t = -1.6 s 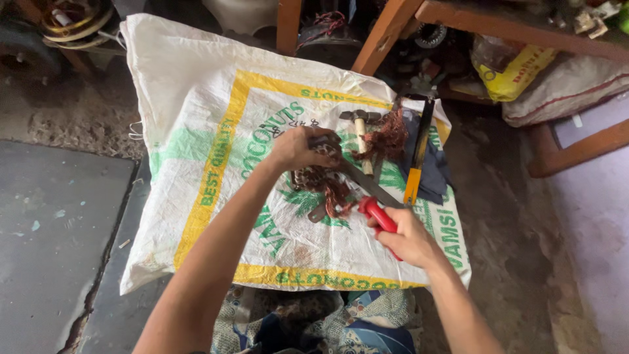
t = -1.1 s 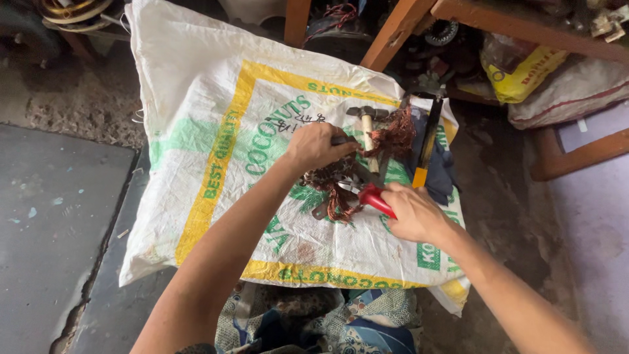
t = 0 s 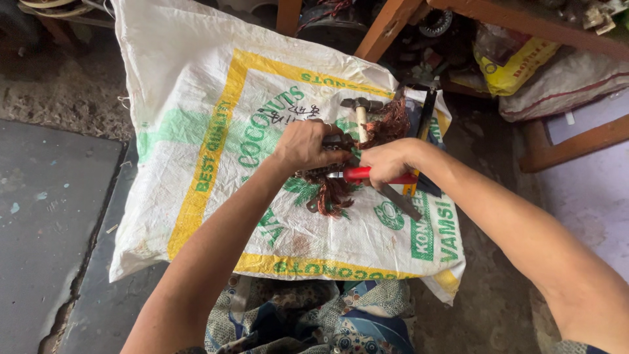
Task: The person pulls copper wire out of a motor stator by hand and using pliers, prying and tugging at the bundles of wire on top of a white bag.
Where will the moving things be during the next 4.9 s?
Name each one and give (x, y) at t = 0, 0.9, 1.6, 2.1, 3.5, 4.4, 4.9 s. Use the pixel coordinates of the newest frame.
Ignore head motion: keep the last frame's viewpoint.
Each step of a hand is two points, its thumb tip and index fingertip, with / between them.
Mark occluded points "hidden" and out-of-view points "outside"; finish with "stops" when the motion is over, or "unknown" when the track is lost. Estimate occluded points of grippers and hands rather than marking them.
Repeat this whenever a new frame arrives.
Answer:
motor stator with copper windings: (324, 160) (327, 155) (327, 158) (335, 155) (342, 151) (362, 153) (358, 150)
red-handled pliers: (362, 174) (372, 184) (366, 185) (373, 188) (388, 186) (392, 189) (396, 190)
left hand: (350, 160)/(340, 139) (349, 143)/(324, 141) (346, 134)/(320, 133) (358, 125)/(326, 116) (373, 123)/(345, 126) (381, 130)/(383, 122) (369, 117)/(364, 114)
right hand: (384, 189)/(381, 187) (365, 206)/(370, 201) (357, 212)/(370, 200) (357, 209)/(375, 201) (367, 200)/(392, 191) (372, 204)/(392, 197) (373, 205)/(387, 197)

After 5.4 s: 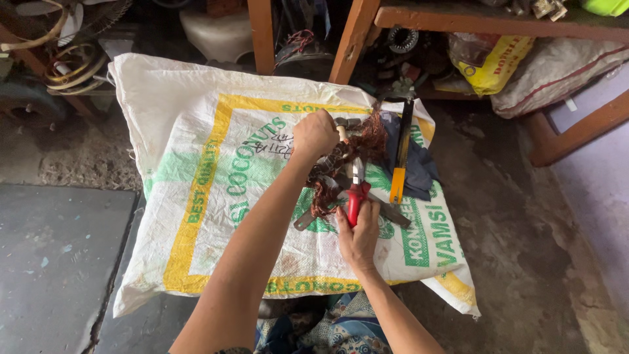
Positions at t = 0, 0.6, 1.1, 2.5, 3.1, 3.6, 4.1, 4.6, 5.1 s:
motor stator with copper windings: (328, 160) (312, 163) (300, 172) (308, 178) (315, 180) (304, 174) (300, 165) (293, 167) (309, 175)
red-handled pliers: (358, 193) (346, 206) (341, 204) (347, 202) (349, 200) (342, 199) (346, 190) (340, 192) (356, 196)
left hand: (330, 132)/(330, 131) (341, 157)/(320, 144) (312, 174)/(307, 152) (321, 182)/(322, 161) (341, 176)/(316, 155) (324, 188)/(311, 161) (317, 172)/(308, 146) (307, 168)/(295, 143) (332, 186)/(312, 150)
right hand: (338, 208)/(351, 202) (347, 232)/(342, 223) (361, 226)/(358, 219) (369, 219)/(370, 216) (364, 215)/(358, 194) (364, 214)/(356, 204) (377, 195)/(361, 184) (364, 194)/(350, 179) (381, 206)/(375, 205)

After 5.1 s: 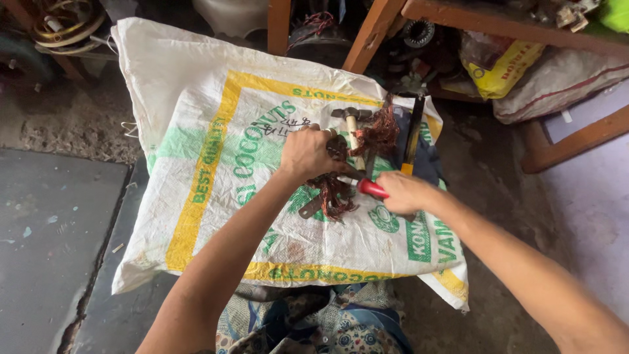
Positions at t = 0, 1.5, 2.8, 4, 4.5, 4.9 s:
motor stator with copper windings: (327, 162) (326, 159) (315, 156) (322, 154) (326, 158) (329, 160)
red-handled pliers: (370, 187) (357, 181) (356, 185) (361, 172) (356, 178) (359, 179)
left hand: (351, 176)/(332, 137) (349, 174)/(328, 139) (335, 169)/(324, 136) (350, 164)/(322, 127) (343, 163)/(326, 144) (354, 150)/(333, 144)
right hand: (395, 200)/(388, 198) (378, 200)/(376, 195) (368, 202)/(371, 192) (388, 184)/(391, 183) (371, 194)/(377, 184) (364, 200)/(378, 182)

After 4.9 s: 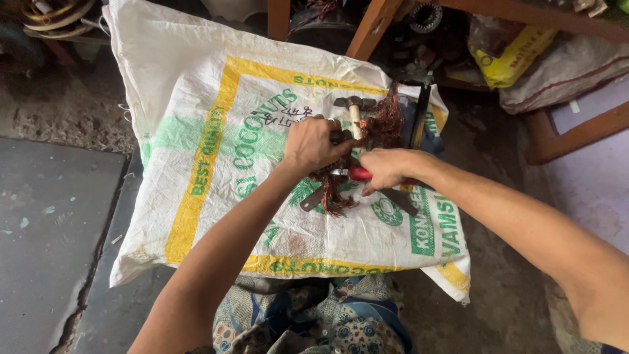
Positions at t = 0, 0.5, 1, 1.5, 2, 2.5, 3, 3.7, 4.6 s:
motor stator with copper windings: (331, 154) (315, 148) (308, 148) (328, 149) (333, 152) (334, 151) (312, 151) (320, 147) (324, 148)
red-handled pliers: (362, 174) (360, 176) (355, 173) (370, 171) (364, 173) (363, 173) (357, 177) (382, 190) (370, 171)
left hand: (358, 144)/(336, 138) (336, 154)/(323, 130) (329, 143)/(306, 126) (351, 158)/(329, 131) (356, 165)/(337, 136) (351, 157)/(338, 139) (335, 152)/(319, 133) (337, 145)/(311, 127) (351, 150)/(324, 130)
right hand: (367, 196)/(382, 177) (364, 191)/(373, 183) (370, 187)/(371, 182) (394, 187)/(390, 180) (382, 190)/(386, 183) (373, 191)/(382, 184) (363, 201)/(373, 186) (383, 205)/(388, 199) (386, 192)/(384, 181)

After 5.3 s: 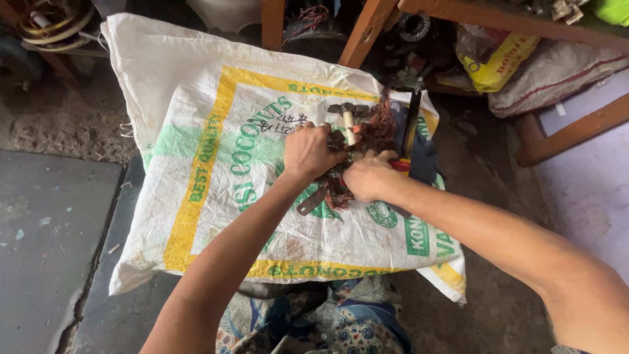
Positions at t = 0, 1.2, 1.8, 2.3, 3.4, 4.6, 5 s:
motor stator with copper windings: (328, 155) (318, 159) (310, 153) (322, 157) (326, 156) (317, 149) (323, 151)
red-handled pliers: (378, 165) (361, 184) (353, 183) (365, 180) (357, 179) (384, 175) (363, 177)
left hand: (344, 157)/(322, 139) (335, 172)/(325, 139) (322, 161)/(308, 128) (345, 159)/(323, 131) (347, 167)/(327, 140) (335, 154)/(313, 123) (343, 159)/(321, 129)
right hand: (363, 193)/(360, 184) (382, 196)/(370, 178) (372, 189)/(363, 170) (392, 191)/(388, 189) (365, 205)/(369, 186) (386, 194)/(398, 185) (370, 193)/(384, 191)

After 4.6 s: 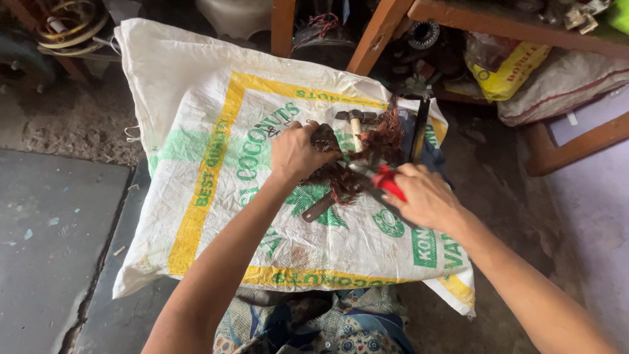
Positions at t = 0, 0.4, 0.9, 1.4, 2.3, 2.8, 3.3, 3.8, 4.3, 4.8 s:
motor stator with copper windings: (319, 153) (325, 156) (319, 156) (316, 153) (320, 155) (321, 156) (327, 157) (329, 164) (318, 163) (314, 165)
red-handled pliers: (386, 181) (365, 183) (390, 165) (349, 155) (395, 111) (376, 184) (364, 186) (369, 186) (368, 190) (363, 194)
small tuft of copper wire: (346, 180) (346, 180) (346, 180) (358, 177) (380, 140) (373, 142) stops
left hand: (337, 159)/(316, 128) (346, 164)/(324, 134) (340, 160)/(316, 132) (335, 156)/(309, 125) (340, 160)/(316, 133) (343, 154)/(319, 130) (346, 159)/(320, 142) (345, 172)/(338, 149) (328, 172)/(326, 144) (325, 178)/(324, 148)
right hand: (388, 200)/(401, 192) (372, 199)/(386, 197) (383, 181)/(401, 181) (344, 180)/(355, 172) (378, 123)/(398, 116) (397, 209)/(391, 193) (396, 208)/(384, 195) (393, 199)/(373, 198) (375, 201)/(370, 205) (363, 200)/(365, 208)

